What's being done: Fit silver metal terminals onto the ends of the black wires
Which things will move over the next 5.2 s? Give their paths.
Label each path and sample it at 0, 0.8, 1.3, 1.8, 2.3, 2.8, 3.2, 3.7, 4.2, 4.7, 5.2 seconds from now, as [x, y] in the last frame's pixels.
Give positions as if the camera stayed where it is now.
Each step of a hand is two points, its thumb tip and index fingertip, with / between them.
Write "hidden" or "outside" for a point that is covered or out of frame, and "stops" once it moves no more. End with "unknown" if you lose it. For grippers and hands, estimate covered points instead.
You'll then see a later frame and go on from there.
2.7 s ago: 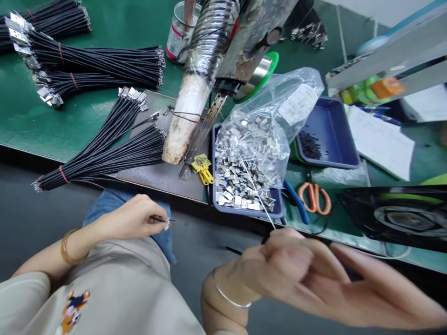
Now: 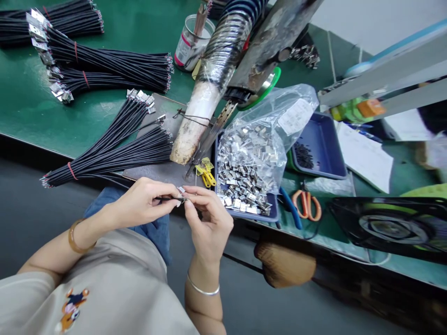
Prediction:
black wire: [165, 197] [161, 189] [162, 189] [161, 189] [159, 188] [163, 183] [167, 180] [166, 179] [166, 180] stops
silver metal terminal: [182, 191] [189, 188] [196, 188] [185, 191] [189, 185] [183, 184] [188, 177] [189, 178] [188, 179] [189, 181] [188, 182]
thin pale stick: hidden hidden hidden [199, 182] [199, 179] [199, 176] hidden hidden hidden hidden [201, 169]
left hand: [176, 200]/[178, 206] [181, 194]/[177, 197] [180, 193]/[178, 195] [178, 190]/[173, 194] [179, 189]/[179, 194] [180, 186]/[179, 192] [181, 181]/[183, 185] [183, 181]/[183, 185] [182, 182]/[180, 186] [181, 185]/[180, 191] [180, 183]/[179, 190]
right hand: [186, 199]/[182, 200] [187, 199]/[187, 198] [198, 199]/[201, 199] [185, 202]/[187, 202] [191, 197]/[192, 199] [182, 196]/[183, 199] [187, 187]/[188, 190] [186, 185]/[188, 188] [186, 185]/[187, 189] [186, 188]/[188, 192] [185, 187]/[186, 193]

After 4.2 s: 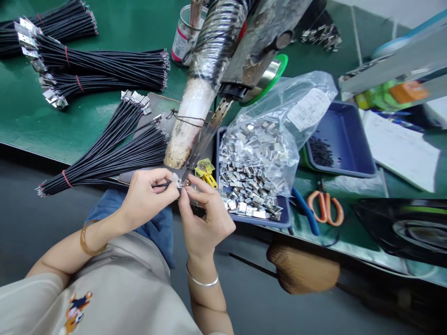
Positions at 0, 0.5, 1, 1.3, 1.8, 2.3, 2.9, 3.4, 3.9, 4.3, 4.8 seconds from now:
black wire: [161, 185] [163, 187] [161, 189] [164, 199] [154, 200] [152, 198] [159, 185] [159, 186] [161, 217] hidden hidden
silver metal terminal: [184, 183] [185, 186] [183, 187] [189, 200] [186, 195] [183, 199] [186, 184] [185, 184] [178, 223] hidden hidden
thin pale stick: hidden hidden [197, 173] [199, 176] [208, 183] [201, 189] hidden hidden [259, 197] hidden hidden
left hand: [177, 187]/[177, 191] [176, 190]/[175, 197] [175, 188]/[174, 196] [175, 198]/[178, 205] [167, 204]/[169, 209] [175, 201]/[170, 209] [178, 189]/[177, 195] [178, 189]/[177, 194] [170, 222]/[168, 232] [156, 166]/[160, 165] [162, 189]/[165, 195]
right hand: [182, 190]/[183, 194] [182, 193]/[183, 198] [181, 193]/[181, 200] [196, 194]/[199, 198] [195, 205]/[194, 203] [215, 208]/[215, 205] [184, 192]/[183, 195] [184, 195]/[184, 202] [219, 210]/[226, 212] [237, 184]/[239, 192] [240, 188]/[241, 195]

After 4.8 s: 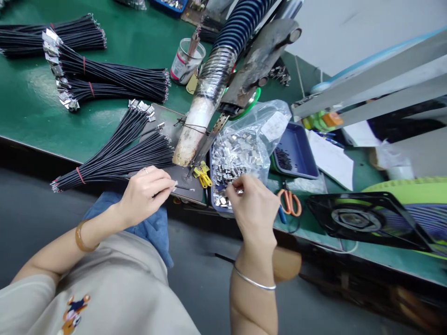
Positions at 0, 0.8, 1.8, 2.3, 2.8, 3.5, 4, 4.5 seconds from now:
black wire: [158, 192] [167, 194] [164, 192] [163, 191] [166, 187] [167, 190] [165, 183] [169, 181]
silver metal terminal: hidden [187, 187] [193, 185] [184, 186] [193, 185] [196, 185] [190, 183] [191, 182]
thin pale stick: hidden [198, 175] [198, 176] [201, 176] [203, 176] [205, 172] stops
left hand: [173, 184]/[174, 190] [181, 195]/[183, 196] [182, 192]/[176, 203] [181, 193]/[177, 195] [186, 191]/[179, 193] [187, 196]/[180, 198] [185, 186]/[181, 193] [184, 186]/[184, 192]
right hand: [232, 186]/[233, 192] [189, 193]/[187, 194] [194, 194]/[191, 190] [186, 194]/[184, 192] [194, 194]/[195, 192] [197, 194]/[198, 193] [188, 196]/[190, 197] [189, 190]/[191, 193]

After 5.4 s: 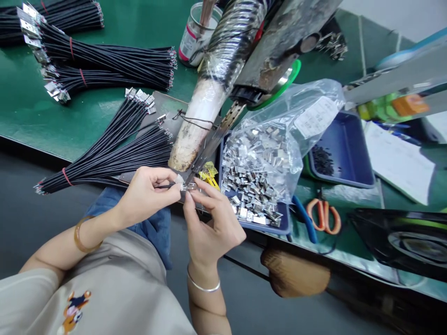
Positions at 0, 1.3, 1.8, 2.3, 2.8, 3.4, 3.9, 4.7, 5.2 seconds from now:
black wire: [163, 185] [161, 189] [162, 186] [159, 197] [166, 207] [156, 197] [160, 187] stops
silver metal terminal: [190, 186] [190, 190] [188, 185] [191, 201] [189, 200] [187, 196] [185, 188] [190, 186] [189, 189]
thin pale stick: hidden hidden [204, 177] [201, 184] [209, 178] [215, 186] [205, 174] hidden hidden
left hand: [182, 189]/[185, 196] [179, 195]/[177, 201] [181, 191]/[181, 196] [177, 202]/[172, 211] [171, 204]/[172, 215] [177, 202]/[179, 207] [178, 189]/[179, 197] [182, 187]/[182, 194] [181, 190]/[180, 197]
right hand: [187, 193]/[187, 196] [191, 200]/[191, 202] [187, 197]/[188, 204] [198, 207]/[200, 210] [184, 206]/[179, 208] [240, 224]/[250, 219] [188, 199]/[188, 203] [187, 195]/[187, 198] [187, 200]/[189, 204]

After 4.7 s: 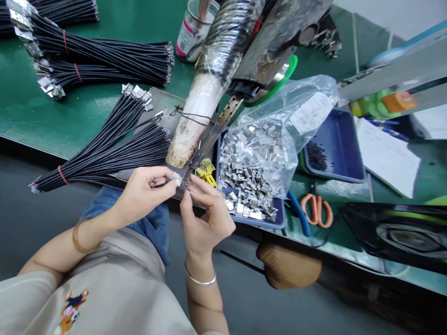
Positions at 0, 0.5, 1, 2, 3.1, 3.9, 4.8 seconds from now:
black wire: [161, 182] [161, 184] [151, 200] hidden hidden hidden hidden
black wire: hidden hidden hidden [155, 191] [155, 191] [158, 185] [161, 184]
silver metal terminal: hidden hidden hidden [222, 198] [180, 186] [185, 185] [185, 183]
thin pale stick: hidden hidden [237, 163] [215, 168] hidden [202, 174] hidden
left hand: [180, 184]/[180, 191] [178, 187]/[177, 194] [167, 202]/[171, 204] [168, 188]/[173, 190] [171, 193]/[172, 200] [178, 190]/[178, 198] [176, 187]/[177, 193]
right hand: [185, 191]/[185, 195] [185, 196]/[187, 201] [249, 205]/[254, 204] [222, 203]/[225, 211] [182, 196]/[178, 195] [180, 200]/[180, 205] [186, 193]/[185, 196]

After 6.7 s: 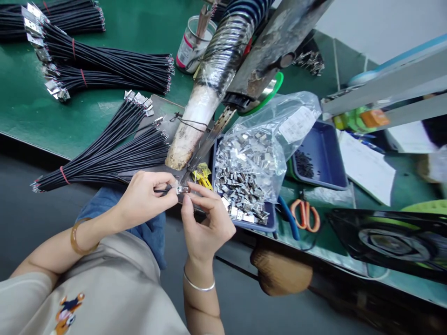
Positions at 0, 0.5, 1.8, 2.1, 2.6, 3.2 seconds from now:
black wire: [162, 190] [159, 199] [159, 187] [160, 184] [160, 188] [162, 204]
silver metal terminal: [184, 189] [182, 204] [183, 189] [184, 185] [182, 187] [182, 204]
thin pale stick: hidden [190, 184] [202, 173] [201, 172] [199, 171] hidden
left hand: [173, 192]/[172, 200] [167, 204]/[172, 211] [177, 190]/[168, 200] [176, 186]/[170, 195] [177, 189]/[169, 197] [168, 206]/[169, 213]
right hand: [186, 196]/[185, 200] [186, 197]/[187, 204] [183, 198]/[183, 201] [182, 191]/[183, 193] [182, 197]/[183, 203] [261, 232]/[260, 231]

